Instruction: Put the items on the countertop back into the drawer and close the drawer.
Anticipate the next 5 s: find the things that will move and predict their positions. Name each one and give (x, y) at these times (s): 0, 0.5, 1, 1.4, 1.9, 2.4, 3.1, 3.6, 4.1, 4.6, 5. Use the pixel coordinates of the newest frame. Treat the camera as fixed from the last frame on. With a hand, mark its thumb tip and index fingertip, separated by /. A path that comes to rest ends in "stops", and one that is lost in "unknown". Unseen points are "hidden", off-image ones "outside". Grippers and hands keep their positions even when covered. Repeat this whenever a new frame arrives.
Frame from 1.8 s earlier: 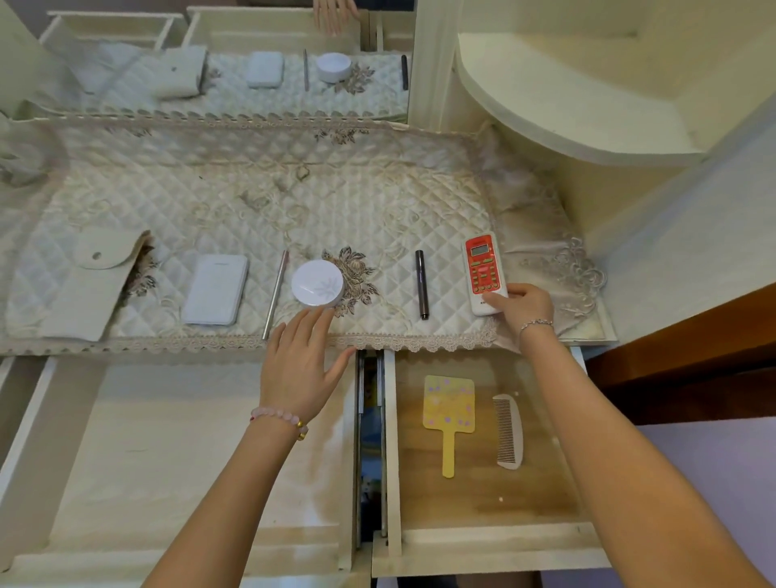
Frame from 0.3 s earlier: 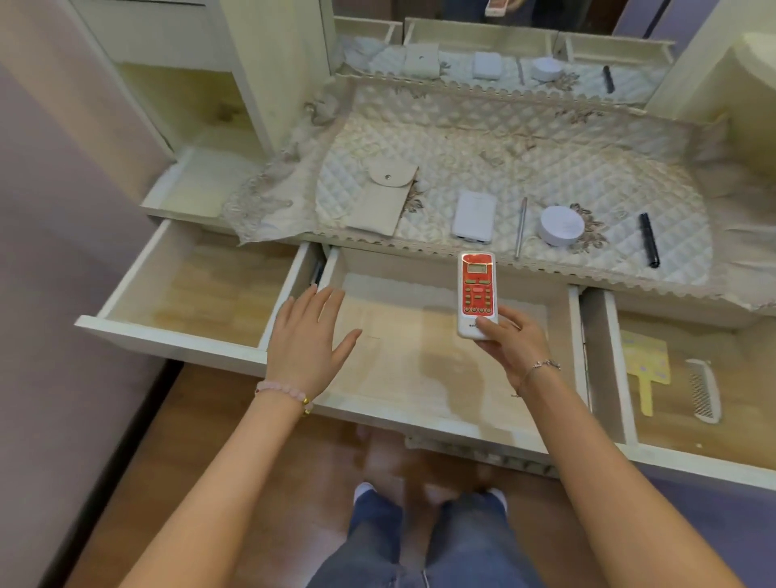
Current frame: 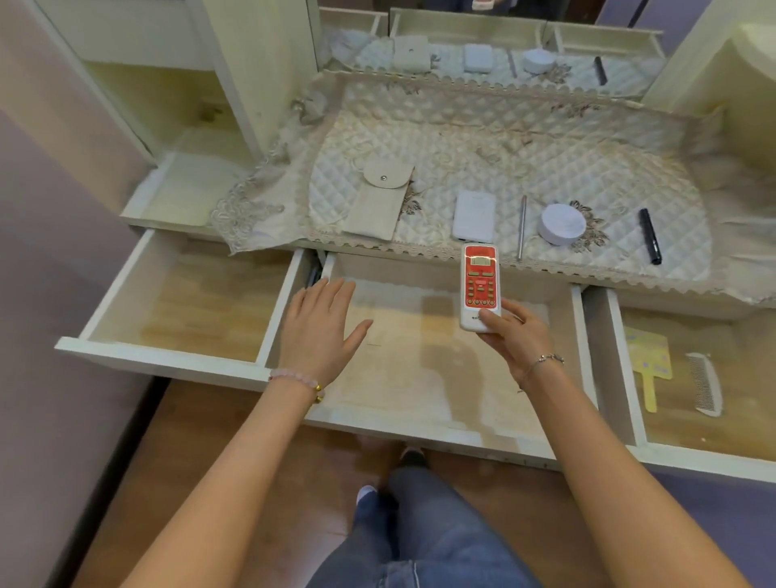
red and white remote control: (480, 287) (529, 240) (553, 235) (531, 238) (412, 267) (270, 297) (248, 296) (249, 299) stops
white rectangular power bank: (474, 216) (474, 216) (475, 218) (446, 230) (296, 277) (183, 300) (191, 294) (193, 304) (193, 305) (188, 301) (188, 301)
left hand: (369, 318)/(346, 292) (462, 230)/(446, 207) (483, 227)/(452, 217) (449, 235)/(433, 232) (295, 285)/(288, 281) (176, 304)/(178, 302) (176, 301)/(181, 298) (178, 312)/(182, 308) (176, 315)/(172, 309) (172, 291)/(172, 276) (171, 245)/(175, 229)
right hand: (479, 313)/(489, 299) (528, 260)/(537, 252) (552, 254)/(561, 247) (530, 256)/(536, 250) (413, 287)/(420, 277) (266, 314)/(282, 304) (241, 312)/(259, 305) (244, 319)/(258, 309) (242, 319)/(261, 312) (239, 298)/(258, 287) (303, 269)/(327, 246)

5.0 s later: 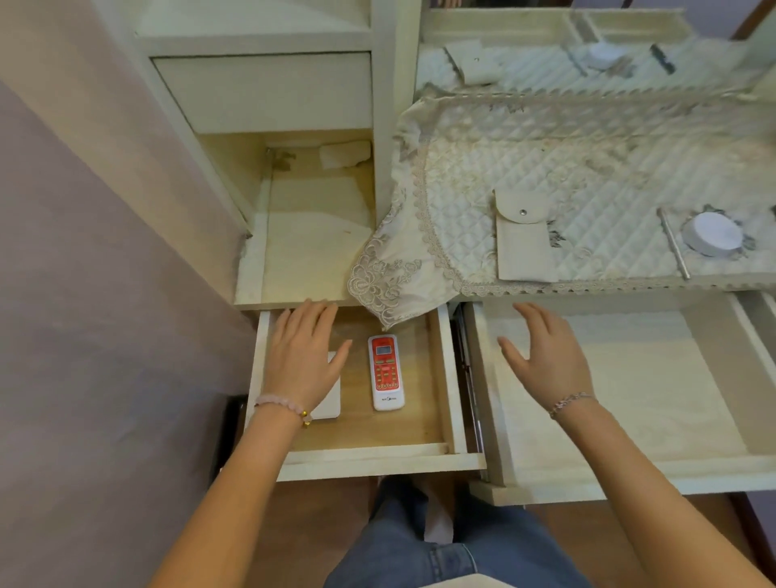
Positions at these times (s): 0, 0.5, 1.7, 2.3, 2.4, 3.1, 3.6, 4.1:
cream snap-button pouch: (525, 235) (525, 235) (522, 235) (556, 248) (559, 250) (562, 263) (560, 349) (542, 377)
thin metallic makeup pencil: (673, 242) (673, 242) (673, 242) (678, 240) (674, 239) (674, 265) (641, 357) (606, 385)
left hand: (347, 340)/(329, 315) (434, 323)/(409, 291) (534, 266)/(488, 249) (548, 273)/(532, 267) (552, 275)/(536, 270) (555, 288)/(546, 281) (555, 380)/(542, 374) (540, 404)/(529, 398)
right hand: (503, 339)/(517, 307) (626, 329)/(645, 296) (709, 300)/(717, 269) (687, 267)/(696, 255) (674, 259)/(683, 254) (680, 281)/(673, 279) (643, 370)/(644, 366) (610, 400)/(607, 394)

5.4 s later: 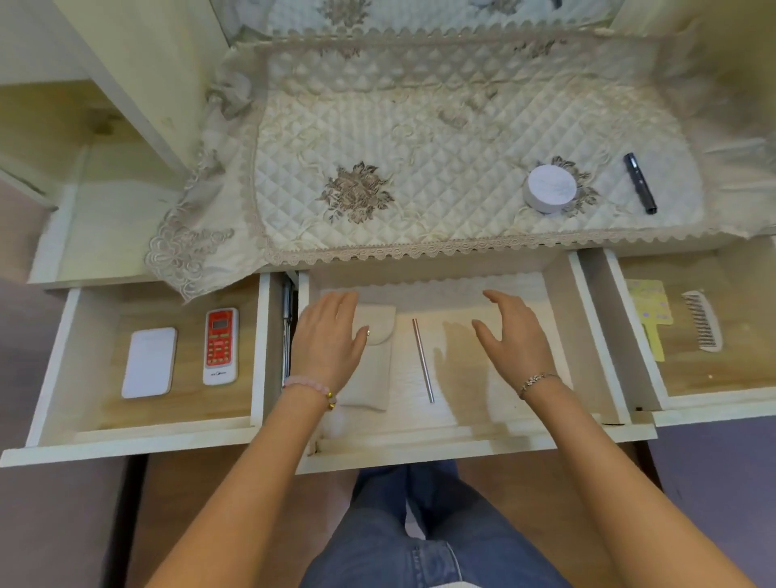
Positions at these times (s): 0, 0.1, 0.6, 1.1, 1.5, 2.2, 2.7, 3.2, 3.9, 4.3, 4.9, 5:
round white cosmetic jar: (550, 189) (550, 189) (550, 189) (550, 189) (550, 189) (551, 189) (527, 243) (473, 343) (475, 350) stops
dark cosmetic pen: (640, 183) (640, 183) (640, 183) (640, 183) (640, 183) (638, 186) (601, 243) (515, 344) stops
left hand: (361, 333)/(351, 300) (369, 321)/(356, 286) (426, 292)/(407, 260) (537, 252)/(507, 228) (541, 218)/(512, 194) (569, 208)/(531, 174) (529, 249)/(506, 229) (476, 351)/(456, 332) (477, 356)/(455, 335) (472, 330)/(459, 301) (546, 310)/(519, 273) (573, 308)/(544, 270)
right hand: (476, 319)/(484, 290) (491, 318)/(503, 286) (588, 306)/(610, 270) (685, 248)/(698, 212) (677, 212)/(686, 182) (648, 198)/(647, 196) (614, 259)/(609, 256) (520, 355)/(520, 352) (516, 361)/(523, 357) (558, 317)/(561, 297) (668, 314)/(689, 276) (694, 321)/(719, 284)

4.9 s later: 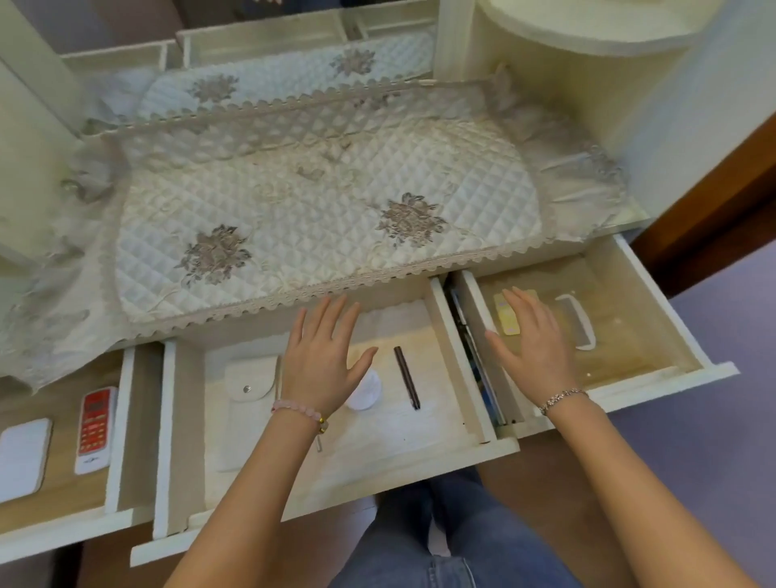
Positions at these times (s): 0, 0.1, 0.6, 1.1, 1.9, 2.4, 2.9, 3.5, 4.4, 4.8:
small cream drawer with wooden bottom: (582, 327) (582, 327) (582, 327) (582, 327) (559, 311) (546, 268) (549, 259) (561, 254) stops
left hand: (372, 344)/(352, 311) (395, 339)/(375, 305) (526, 306)/(508, 273) (546, 278)/(532, 250) (508, 268)/(498, 245) (502, 259)/(492, 240) (501, 258)/(493, 241) (473, 270)/(460, 250) (364, 341)/(331, 327) (378, 407)/(336, 408)
right hand: (489, 329)/(505, 290) (512, 332)/(531, 293) (624, 351)/(655, 323) (639, 374)/(667, 354) (653, 362)/(597, 364) (599, 282)/(553, 289) (577, 252)/(537, 263) (545, 272)/(563, 247) (437, 301)/(428, 260) (440, 305)/(420, 268)

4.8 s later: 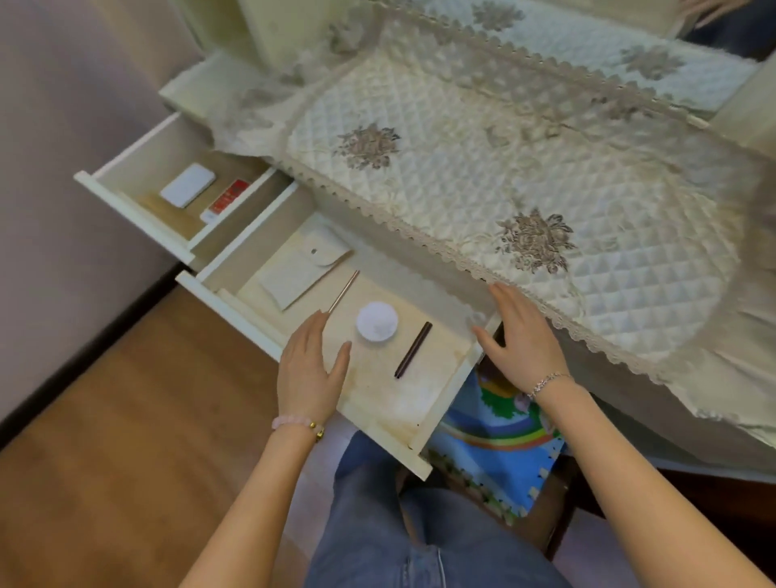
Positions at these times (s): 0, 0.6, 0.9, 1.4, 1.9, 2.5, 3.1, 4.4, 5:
wide cream drawer: (346, 315) (346, 315) (364, 296) (382, 271) (384, 258) (397, 256) stops
left hand: (347, 339)/(326, 312) (290, 383)/(318, 386) (309, 357)/(337, 363) (365, 282)/(389, 296) (385, 243)/(419, 259) (345, 269)/(348, 263) (198, 353)/(174, 329) (74, 184)/(81, 174) (78, 194)/(120, 217)
right hand: (473, 323)/(490, 281) (472, 305)/(478, 265) (477, 288)/(482, 255) (476, 290)/(482, 256) (476, 288)/(482, 254) (452, 273)/(460, 237) (313, 310)/(313, 259) (157, 173)/(171, 140) (178, 162)/(200, 136)

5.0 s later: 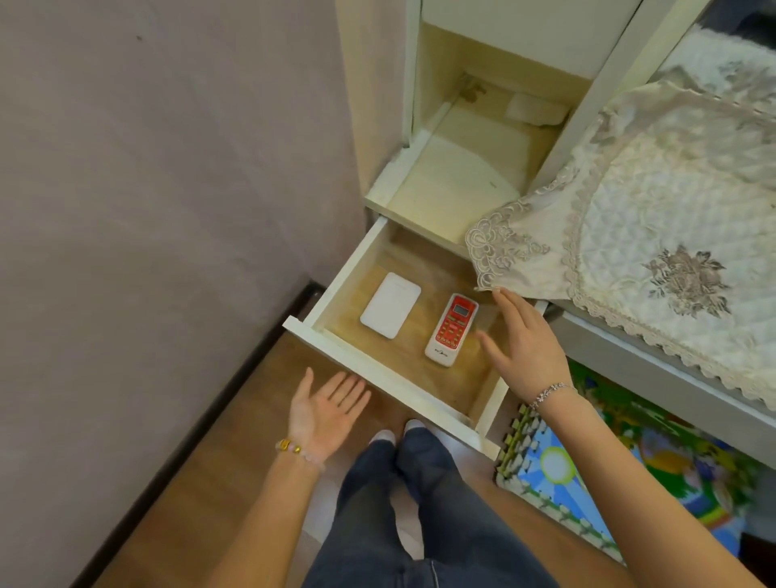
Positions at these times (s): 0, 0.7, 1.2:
small cream drawer with wooden bottom: (412, 327) (426, 311) (439, 282)
left hand: (318, 366)/(349, 375) (340, 325)/(370, 344) (390, 263)/(413, 282)
right hand: (478, 329)/(495, 287) (507, 278)/(518, 242) (506, 278)/(516, 243)

